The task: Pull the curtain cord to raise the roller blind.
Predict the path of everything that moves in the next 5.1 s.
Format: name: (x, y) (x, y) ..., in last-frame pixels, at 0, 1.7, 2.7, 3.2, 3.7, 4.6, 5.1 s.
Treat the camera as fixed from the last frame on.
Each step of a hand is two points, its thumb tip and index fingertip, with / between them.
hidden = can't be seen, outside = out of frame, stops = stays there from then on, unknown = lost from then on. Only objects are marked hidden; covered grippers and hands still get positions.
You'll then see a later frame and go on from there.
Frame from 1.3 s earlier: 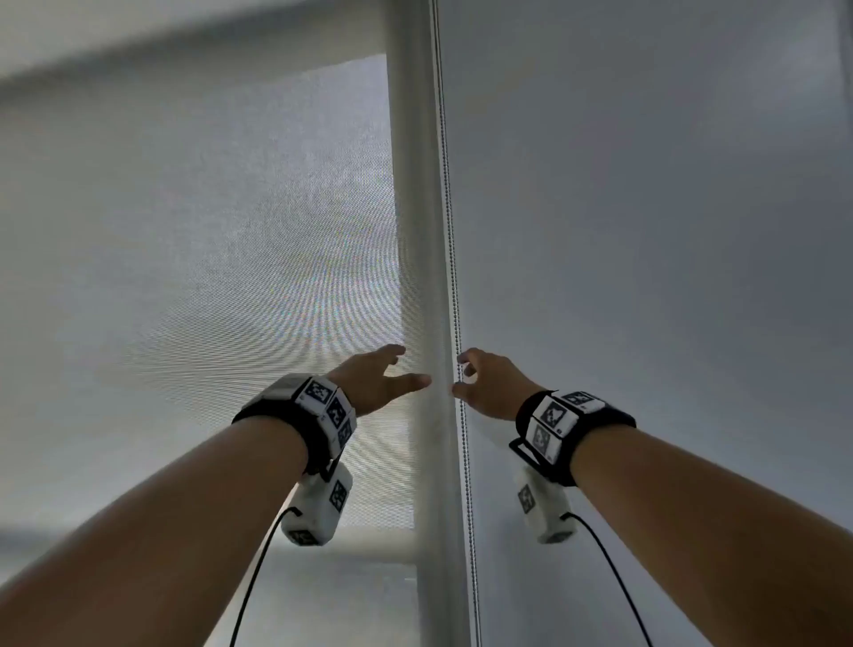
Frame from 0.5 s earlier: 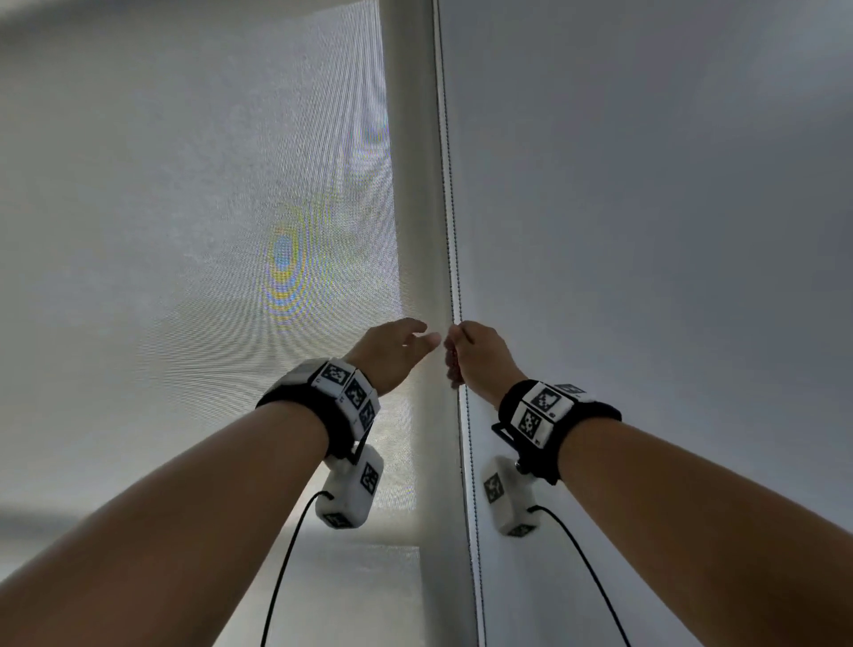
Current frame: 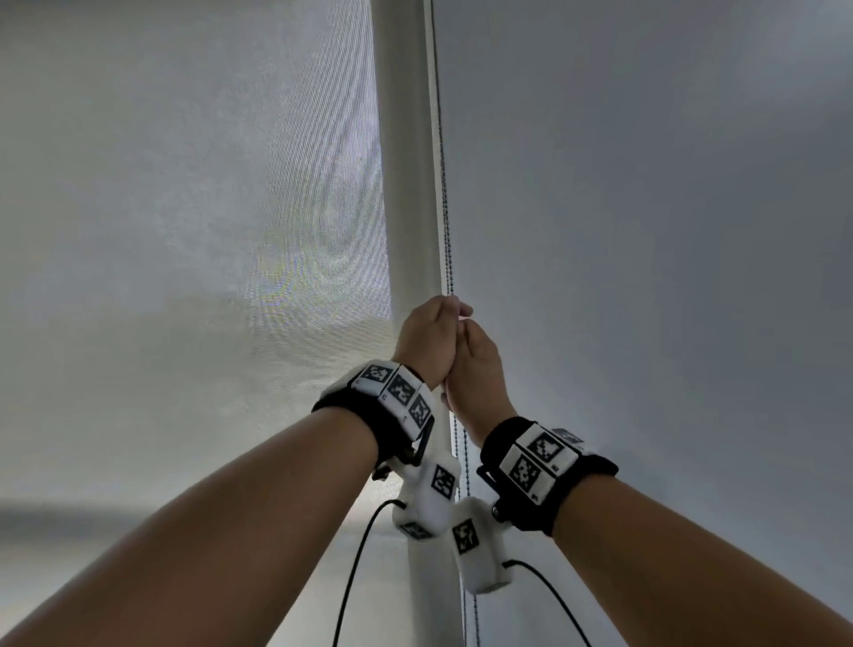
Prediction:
metal bead chain cord: (453, 313) (487, 365) (473, 362) (479, 435) (473, 368) (499, 377) (484, 421)
gray fabric roller blind: (220, 313) (229, 372) (207, 326) (211, 380) (192, 320) (200, 343) (186, 295)
left hand: (456, 295)/(476, 314) (488, 411)/(507, 409) (462, 300)/(491, 309) (466, 361)/(487, 357) (471, 436)/(483, 431) (486, 303)/(519, 308) (478, 346)/(501, 345)
right hand: (450, 320)/(426, 334) (473, 236)/(454, 249) (472, 389)/(467, 428) (487, 409)/(472, 419) (468, 237)/(438, 254) (496, 359)/(490, 398) (517, 359)/(492, 387)

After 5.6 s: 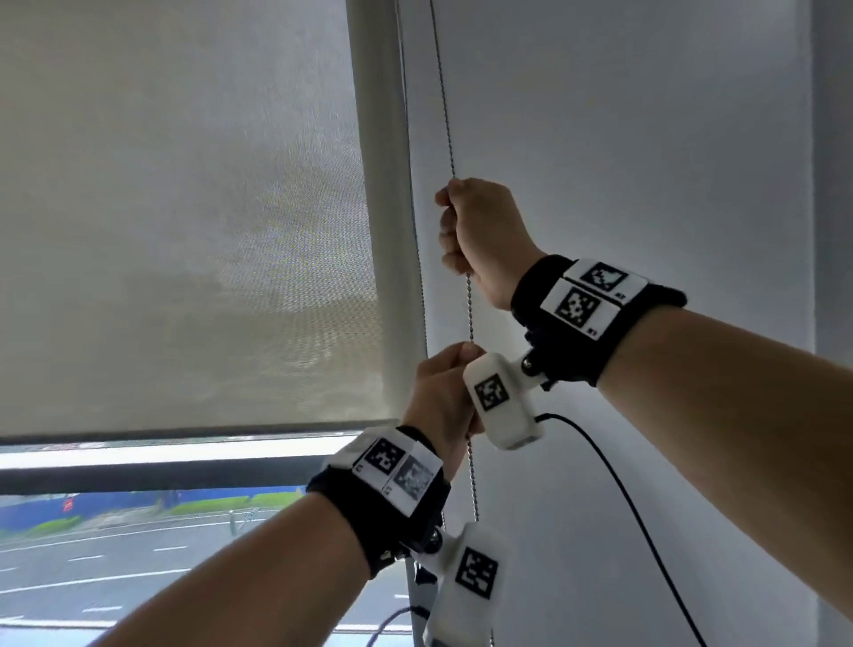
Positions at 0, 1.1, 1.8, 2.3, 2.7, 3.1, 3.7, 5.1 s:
metal bead chain cord: (471, 320) (457, 328) (453, 319) (462, 351) (447, 344) (443, 336) (461, 353) (443, 332)
gray fabric roller blind: (204, 213) (229, 180) (250, 188) (250, 184) (250, 166) (245, 146) (247, 132) (128, 86)
left hand: (481, 390)/(484, 379) (451, 305)/(469, 312) (457, 369)/(468, 353) (455, 361)/(467, 352) (443, 278)/(459, 290) (441, 348)/(455, 339) (469, 382)/(489, 395) (443, 376)/(458, 375)
right hand: (459, 189)/(440, 206) (453, 374)/(459, 400) (444, 219)/(424, 242) (457, 297)/(454, 329) (444, 349)/(447, 378) (468, 288)/(444, 299) (451, 264)/(443, 287) (437, 235)/(419, 253)

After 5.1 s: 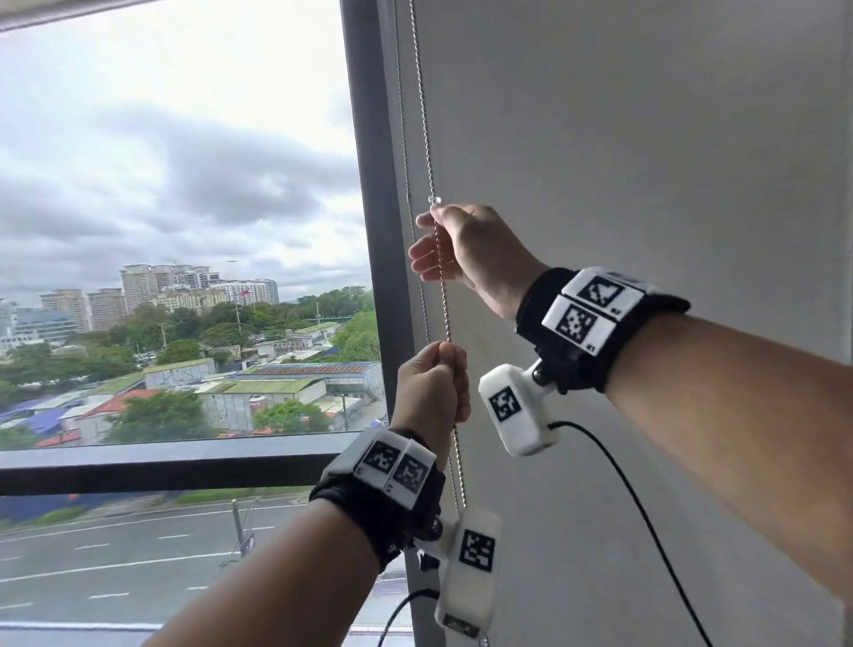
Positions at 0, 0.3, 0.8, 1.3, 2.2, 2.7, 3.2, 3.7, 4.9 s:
metal bead chain cord: (445, 320) (448, 331) (455, 322) (447, 310) (456, 323) (450, 318) (441, 323) (449, 318) (444, 302)
left hand: (445, 370)/(462, 370) (457, 421)/(476, 398) (437, 304)/(462, 316) (433, 282)/(453, 262) (482, 415)/(486, 413) (435, 280)/(457, 285) (431, 342)/(446, 321) (457, 412)/(470, 409) (444, 304)/(465, 320)
right hand: (437, 209)/(417, 231) (440, 221)/(424, 239) (453, 274)/(447, 297) (447, 309)/(442, 342) (450, 225)/(437, 243) (450, 303)/(441, 327) (459, 321)/(438, 335) (443, 227)/(421, 242) (454, 394)/(439, 413)

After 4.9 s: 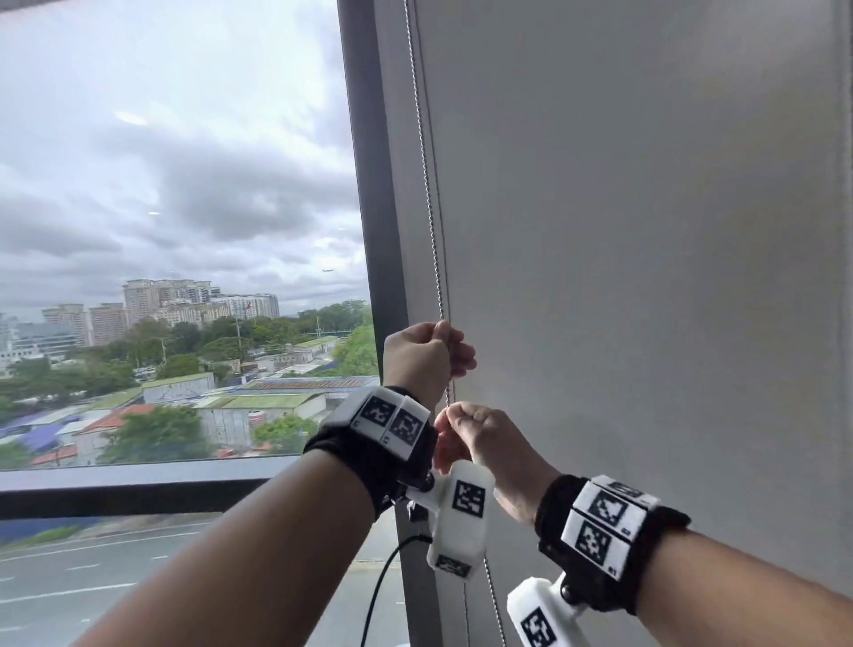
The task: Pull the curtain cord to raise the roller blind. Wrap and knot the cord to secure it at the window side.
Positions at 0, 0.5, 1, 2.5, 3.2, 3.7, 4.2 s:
metal bead chain cord: (443, 323) (440, 338) (460, 332) (444, 315) (419, 329) (444, 321) (442, 304)
left hand: (443, 325)/(464, 341) (436, 362)/(458, 366) (465, 367)/(487, 376) (446, 316)/(446, 338) (420, 327)/(432, 340) (441, 327)/(452, 346) (433, 314)/(444, 312)
right hand: (454, 417)/(438, 437) (445, 306)/(419, 296) (448, 236)/(434, 263) (437, 348)/(442, 357) (443, 411)/(452, 422) (453, 309)/(453, 313) (444, 288)/(443, 299)

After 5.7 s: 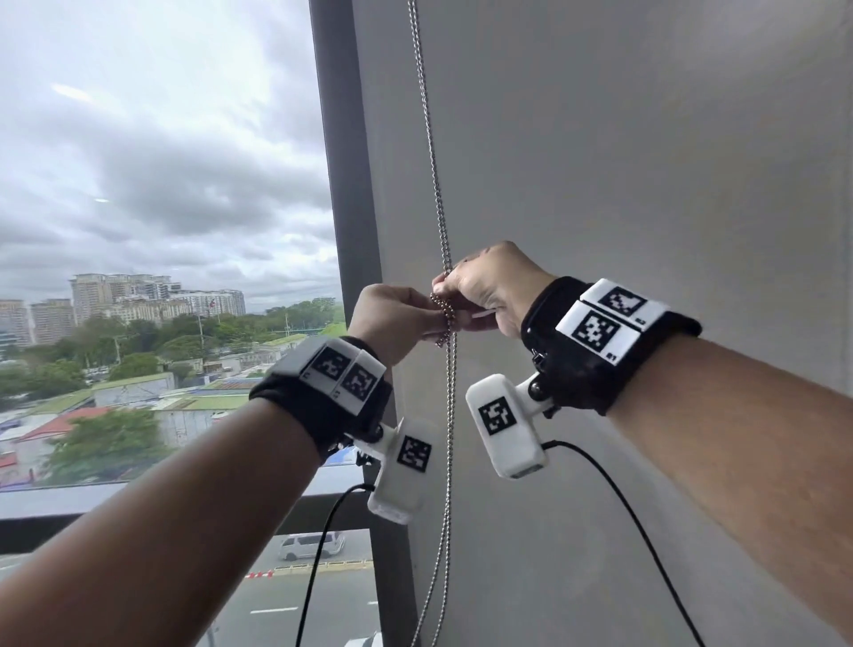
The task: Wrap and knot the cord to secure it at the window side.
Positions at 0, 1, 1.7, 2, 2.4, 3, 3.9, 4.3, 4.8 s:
metal bead chain cord: (448, 320) (446, 320) (436, 324) (435, 321) (433, 323) (433, 317) (452, 311) (469, 309) (476, 318)
left hand: (466, 317)/(442, 318) (461, 293)/(437, 309) (435, 305)/(427, 306) (438, 298)/(425, 299) (441, 302)/(438, 308) (437, 305)/(429, 308) (434, 307)/(425, 315) (440, 318)/(438, 338) (461, 383)/(453, 411)
right hand: (436, 295)/(432, 288) (442, 279)/(441, 279) (421, 292)/(435, 281) (434, 315)/(436, 311) (434, 294)/(441, 321) (426, 307)/(430, 325) (472, 313)/(461, 317) (487, 320)/(476, 322) (503, 303)/(486, 303)

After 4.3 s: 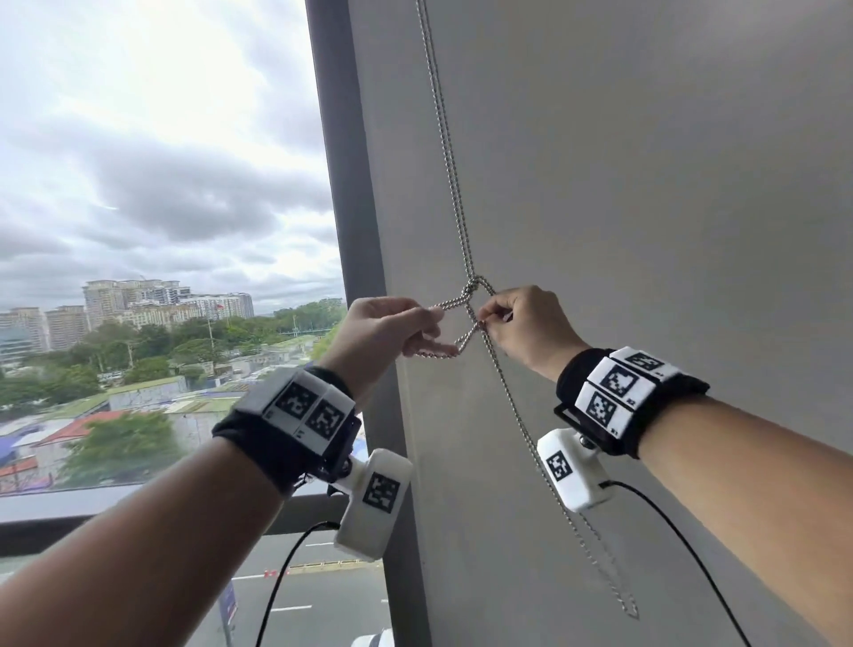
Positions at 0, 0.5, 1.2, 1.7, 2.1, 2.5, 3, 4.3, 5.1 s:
metal bead chain cord: (471, 307) (479, 315) (462, 313) (467, 315) (449, 304) (443, 304) (439, 316) (426, 319) (434, 290)
left hand: (442, 316)/(440, 337) (464, 381)/(457, 408) (507, 387)/(491, 396) (508, 485)/(509, 478) (446, 295)/(453, 306) (450, 304)/(464, 314) (446, 322)/(466, 344) (430, 265)/(441, 281) (440, 266)/(450, 267)
right hand: (489, 317)/(479, 319) (505, 300)/(488, 300) (469, 293)/(460, 283) (486, 278)/(465, 270) (467, 290)/(465, 282) (456, 288)/(447, 285) (426, 311)/(432, 333) (437, 378)/(438, 391) (416, 230)/(410, 258)

